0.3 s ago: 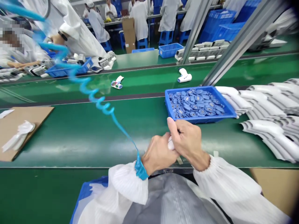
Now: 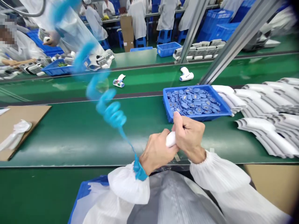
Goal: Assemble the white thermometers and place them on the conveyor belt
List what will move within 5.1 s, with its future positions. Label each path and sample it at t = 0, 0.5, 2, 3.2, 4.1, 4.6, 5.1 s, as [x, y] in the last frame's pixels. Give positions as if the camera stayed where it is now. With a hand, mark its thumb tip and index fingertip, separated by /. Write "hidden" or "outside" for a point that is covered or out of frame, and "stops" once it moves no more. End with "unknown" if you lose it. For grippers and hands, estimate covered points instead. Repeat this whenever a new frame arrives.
white thermometer: [171, 139] [151, 129] [167, 117] [170, 132] [133, 76] [186, 70] [186, 70]
white thermometer body with blue display: [119, 82] [119, 82] [119, 82] [119, 82] [119, 82] [165, 57] [163, 130]
left hand: [179, 144]/[172, 140] [150, 137]/[149, 131] [165, 126]/[161, 124] [159, 124]/[158, 127] [115, 82]/[118, 92] [141, 87]/[136, 90] [171, 136]/[166, 133]
right hand: [176, 112]/[176, 132] [175, 100]/[172, 104] [170, 121]/[162, 111] [173, 132]/[173, 141] [177, 76]/[175, 79] [160, 69]/[166, 79] [174, 129]/[169, 130]

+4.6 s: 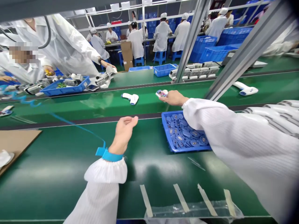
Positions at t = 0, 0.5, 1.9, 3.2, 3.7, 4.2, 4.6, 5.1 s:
white thermometer body with blue display: [162, 94] [170, 192] [180, 196] [183, 202] [177, 206] [168, 219] [166, 208] [146, 172]
white thermometer half shell: outside outside [226, 189] outside outside hidden hidden hidden
left hand: [138, 116]/[133, 118] [175, 184]/[169, 178] [174, 179]/[174, 174] [172, 206]/[165, 183] [175, 212]/[166, 191] [176, 198]/[172, 189] [177, 194]/[169, 184] [138, 168]/[137, 159]
right hand: [157, 96]/[165, 105] [179, 181]/[173, 179] [218, 187]/[220, 176] [189, 222]/[176, 207] [182, 216]/[170, 190] [160, 169]/[172, 189] [162, 163]/[169, 182] [171, 130]/[170, 133]

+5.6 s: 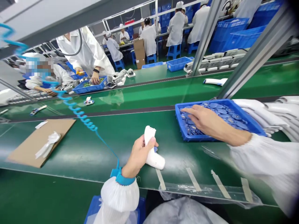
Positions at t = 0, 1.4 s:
white thermometer body with blue display: [152, 151] [176, 155]
left hand: [156, 138]/[155, 143] [163, 143]/[162, 155]
right hand: [188, 115]/[181, 113] [187, 157]/[183, 153]

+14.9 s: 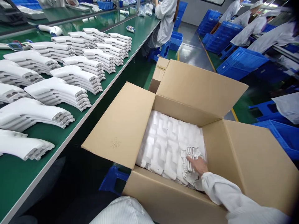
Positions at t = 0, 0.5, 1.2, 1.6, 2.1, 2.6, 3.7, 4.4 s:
stack of white half shells: [194, 156] [163, 167] outside outside outside outside outside outside
small stack of white half shells: [21, 145] [21, 145] [21, 145] [21, 145] outside outside [26, 191] outside

